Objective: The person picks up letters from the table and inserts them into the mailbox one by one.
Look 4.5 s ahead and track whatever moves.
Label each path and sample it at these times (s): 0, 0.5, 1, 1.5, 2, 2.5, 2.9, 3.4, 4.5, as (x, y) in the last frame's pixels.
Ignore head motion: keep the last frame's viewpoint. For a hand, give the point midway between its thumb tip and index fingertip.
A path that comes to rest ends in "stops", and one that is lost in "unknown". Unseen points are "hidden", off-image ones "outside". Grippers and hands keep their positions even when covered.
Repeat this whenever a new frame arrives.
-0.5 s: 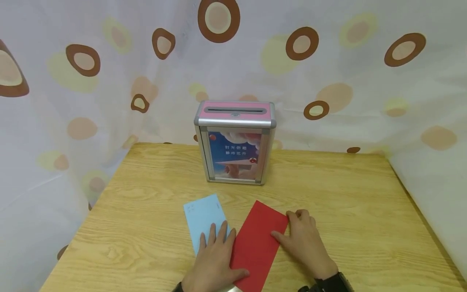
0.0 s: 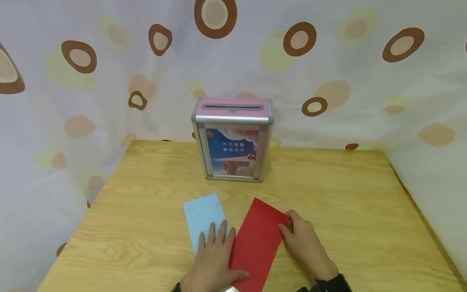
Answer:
red envelope: (257, 244) (258, 243) (259, 239) (260, 236) (260, 230) (257, 220) (255, 204) (258, 184) hidden
light blue envelope: (209, 237) (209, 237) (221, 239) stops
left hand: (247, 247) (247, 247) (246, 240) (247, 239) (249, 234) (245, 225) (245, 209) (244, 183) unknown
right hand: (284, 220) (284, 217) (285, 212) (287, 208) (287, 203) (282, 199) (270, 200) (271, 185) unknown

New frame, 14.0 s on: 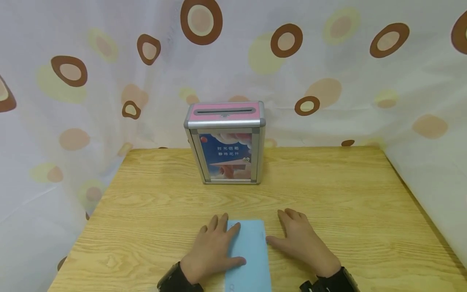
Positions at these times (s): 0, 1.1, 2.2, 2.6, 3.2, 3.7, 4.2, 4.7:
light blue envelope: (247, 264) (254, 272) (256, 250) (262, 238) (251, 210) (238, 172) (223, 114) (215, 100)
left hand: (248, 238) (255, 247) (247, 241) (251, 247) (239, 221) (232, 172) (217, 113) (208, 95)
right hand: (277, 221) (267, 236) (277, 210) (282, 198) (269, 188) (258, 160) (256, 103) (240, 85)

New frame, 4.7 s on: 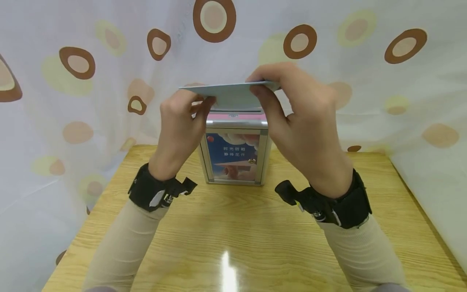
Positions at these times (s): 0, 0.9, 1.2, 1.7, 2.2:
right hand: (259, 86) (248, 83) (255, 79) (261, 82) unknown

